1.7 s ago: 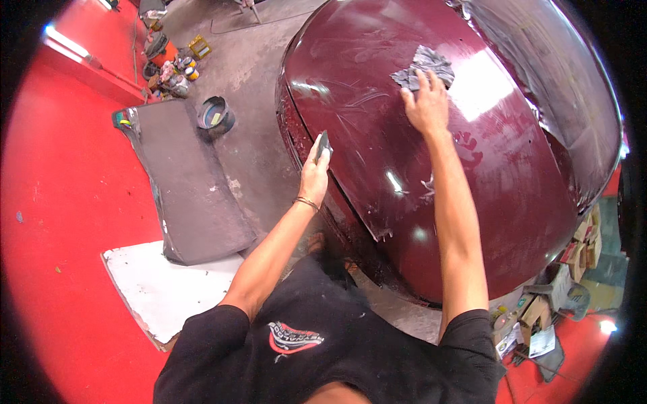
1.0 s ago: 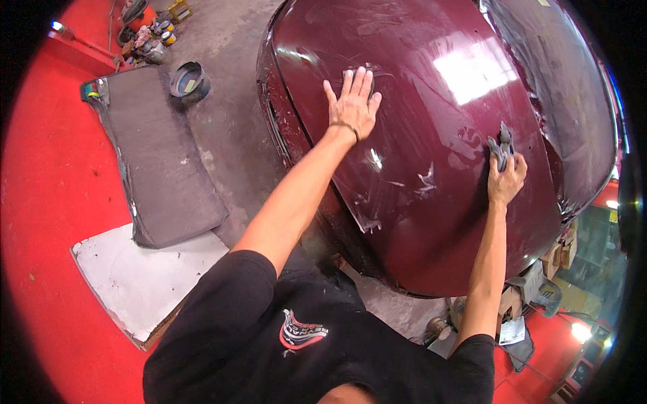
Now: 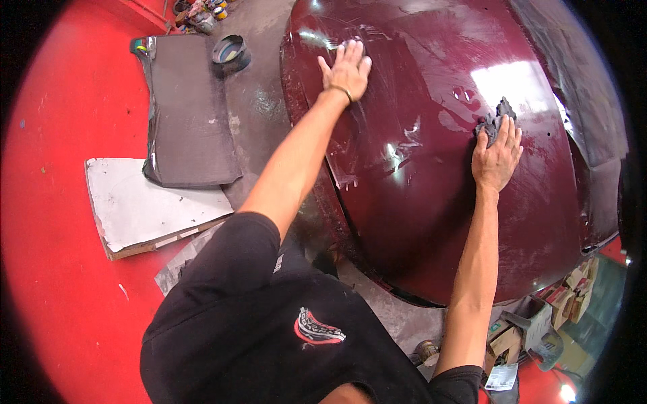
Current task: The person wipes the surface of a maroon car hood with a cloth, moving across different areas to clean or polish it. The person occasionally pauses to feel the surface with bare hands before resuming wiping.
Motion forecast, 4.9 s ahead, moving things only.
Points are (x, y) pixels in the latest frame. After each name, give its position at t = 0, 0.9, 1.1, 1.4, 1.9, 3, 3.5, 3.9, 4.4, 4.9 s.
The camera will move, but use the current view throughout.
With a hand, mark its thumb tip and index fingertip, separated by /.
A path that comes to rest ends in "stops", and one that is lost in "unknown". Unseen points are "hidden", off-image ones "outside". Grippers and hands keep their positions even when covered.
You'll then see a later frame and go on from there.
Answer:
gray wiping cloth: (495, 122) (500, 134) (505, 136) (505, 135) (504, 133) (497, 127) (497, 130) (488, 131) (484, 126) (488, 134)
sanding block with sandpaper: hidden (332, 78) (331, 78) (330, 78) (327, 77) (370, 100) hidden hidden hidden hidden
left hand: (368, 69)/(358, 50) (346, 94)/(336, 72) (350, 102)/(338, 81) (337, 78)/(324, 60) (345, 88)/(331, 67) (379, 120)/(373, 93) (396, 110)/(397, 82) (407, 137)/(412, 108) (402, 136)/(406, 108) (392, 142)/(393, 112)
right hand: (483, 130)/(506, 116) (492, 141)/(512, 127) (494, 142)/(514, 127) (496, 144)/(515, 128) (496, 141)/(515, 126) (483, 132)/(506, 118) (483, 140)/(506, 123) (469, 142)/(498, 125) (468, 138)/(497, 124) (477, 141)/(502, 124)

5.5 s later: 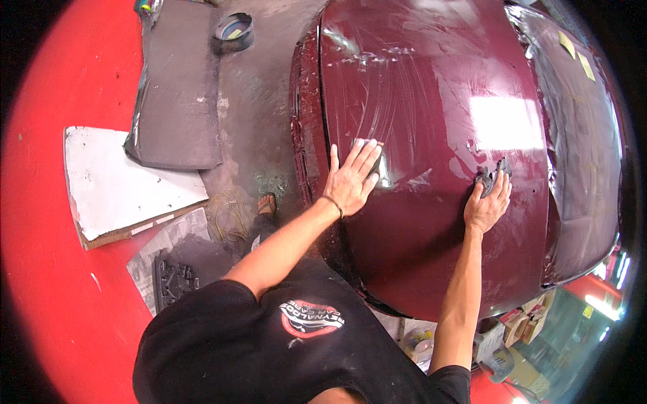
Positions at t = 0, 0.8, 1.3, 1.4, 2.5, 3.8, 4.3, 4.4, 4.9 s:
gray wiping cloth: (491, 178) (489, 174) (489, 174) (490, 178) (490, 179) (486, 165) (484, 166) (487, 171) (488, 174)
sanding block with sandpaper: (369, 156) (339, 85) (336, 116) (335, 122) (335, 143) (399, 84) (394, 111) (392, 116) hidden
left hand: (377, 169)/(378, 140) (355, 102)/(343, 80) (343, 97)/(330, 77) (348, 132)/(336, 106) (344, 151)/(334, 125) (421, 118)/(418, 90) (407, 90)/(401, 64) (403, 136)/(402, 106) (381, 104)/(376, 77)
right hand: (481, 182)/(502, 172) (480, 177)/(501, 168) (480, 177)/(501, 168) (481, 179)/(502, 171) (481, 179)/(502, 171) (472, 170)/(497, 162) (470, 173)/(496, 163) (472, 177)/(497, 168) unknown

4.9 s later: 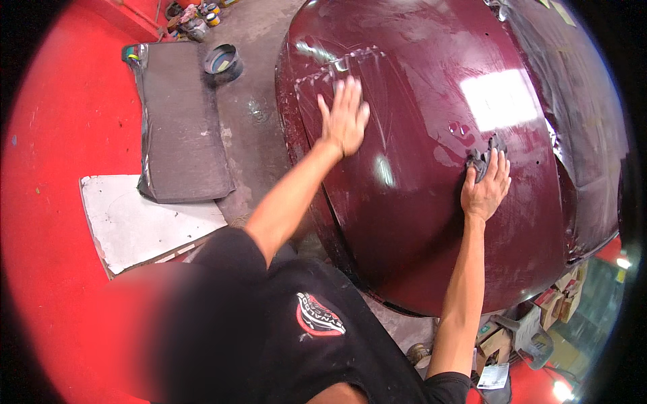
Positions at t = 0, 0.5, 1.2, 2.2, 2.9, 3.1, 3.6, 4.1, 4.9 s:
gray wiping cloth: (485, 157) (487, 160) (493, 165) (488, 155) (482, 152) (483, 153) (440, 97) (316, 50) (338, 141)
sanding block with sandpaper: hidden hidden hidden (350, 183) (361, 113) (363, 92) (266, 156) (253, 228) (246, 290)
left hand: (363, 108)/(353, 83) (342, 100)/(330, 78) (341, 153)/(334, 126) (366, 194)/(357, 165) (373, 109)/(364, 82) (387, 109)/(378, 82) (264, 164)/(270, 146) (225, 286)/(228, 288) (238, 283)/(246, 286)

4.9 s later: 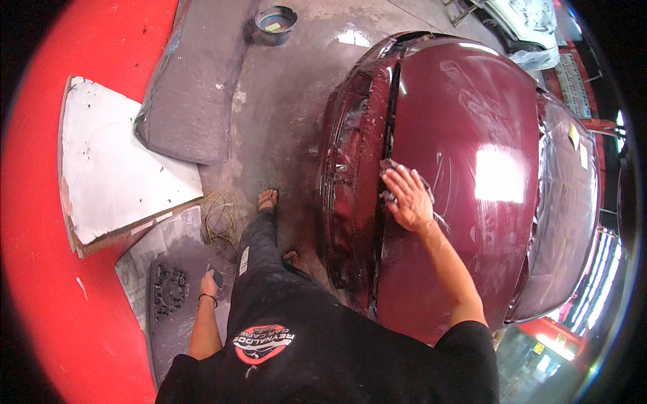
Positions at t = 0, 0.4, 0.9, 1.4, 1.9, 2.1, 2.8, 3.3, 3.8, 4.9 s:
gray wiping cloth: (399, 182) (382, 247) (433, 239) (471, 180) (489, 191) (487, 185) stops
sanding block with sandpaper: (215, 278) (222, 289) (221, 265) (308, 178) (407, 129) (403, 101) (417, 109) (410, 100) (402, 113) (414, 98)
left hand: (210, 269)/(214, 273) (220, 282)/(220, 283) (220, 256)/(223, 255) (309, 175)/(311, 158) (416, 146)/(414, 120) (417, 115)/(411, 92) (424, 123)/(422, 98) (420, 114)/(414, 91) (413, 127)/(406, 103) (426, 113)/(417, 88)
right hand: (390, 204)/(386, 175) (379, 253)/(379, 242) (431, 246)/(448, 240) (462, 186)/(472, 175) (480, 194)/(492, 186) (480, 188)/(492, 180) (482, 193)/(494, 185) (481, 192)/(493, 183) stops

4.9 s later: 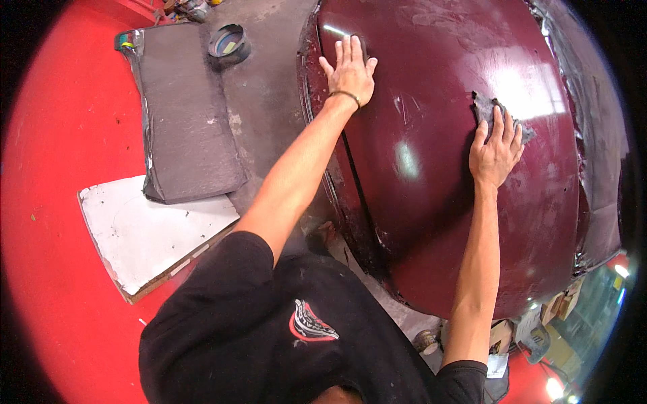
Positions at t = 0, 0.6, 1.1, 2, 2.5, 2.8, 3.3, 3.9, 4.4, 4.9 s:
sanding block with sandpaper: (355, 52) (377, 88) (370, 92) (376, 87) (378, 94) (359, 54) (365, 75) (375, 100) (370, 88) (366, 71)
left hand: (376, 61)/(354, 39) (389, 102)/(375, 73) (382, 106)/(367, 79) (389, 100)/(373, 74) (388, 108)/(373, 81) (372, 64)/(355, 43) (377, 84)/(360, 61) (381, 117)/(371, 87) (376, 105)/(368, 75) (375, 84)/(363, 59)

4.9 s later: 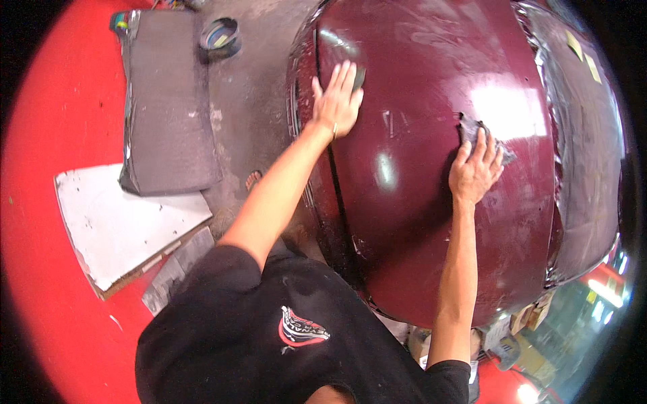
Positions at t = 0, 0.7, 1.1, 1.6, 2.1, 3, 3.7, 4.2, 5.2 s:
gray wiping cloth: (478, 136) (479, 144) (405, 196) (347, 46) (341, 58) (373, 220) (478, 150) stops
sanding block with sandpaper: (353, 79) (363, 91) (358, 57) (187, 160) (165, 193) (214, 243) (351, 95) (356, 97) (350, 72)
left hand: (360, 92)/(351, 66) (372, 106)/(360, 77) (355, 42)/(357, 37) (172, 159)/(191, 150) (143, 205)/(165, 182) (201, 239)/(210, 232) (354, 107)/(350, 82) (360, 109)/(348, 82) (357, 83)/(342, 60)
right hand: (466, 143)/(483, 130) (467, 154)/(481, 138) (384, 215)/(393, 191) (340, 66)/(333, 44) (342, 80)/(330, 64) (363, 244)/(358, 226) (463, 154)/(482, 142) stops

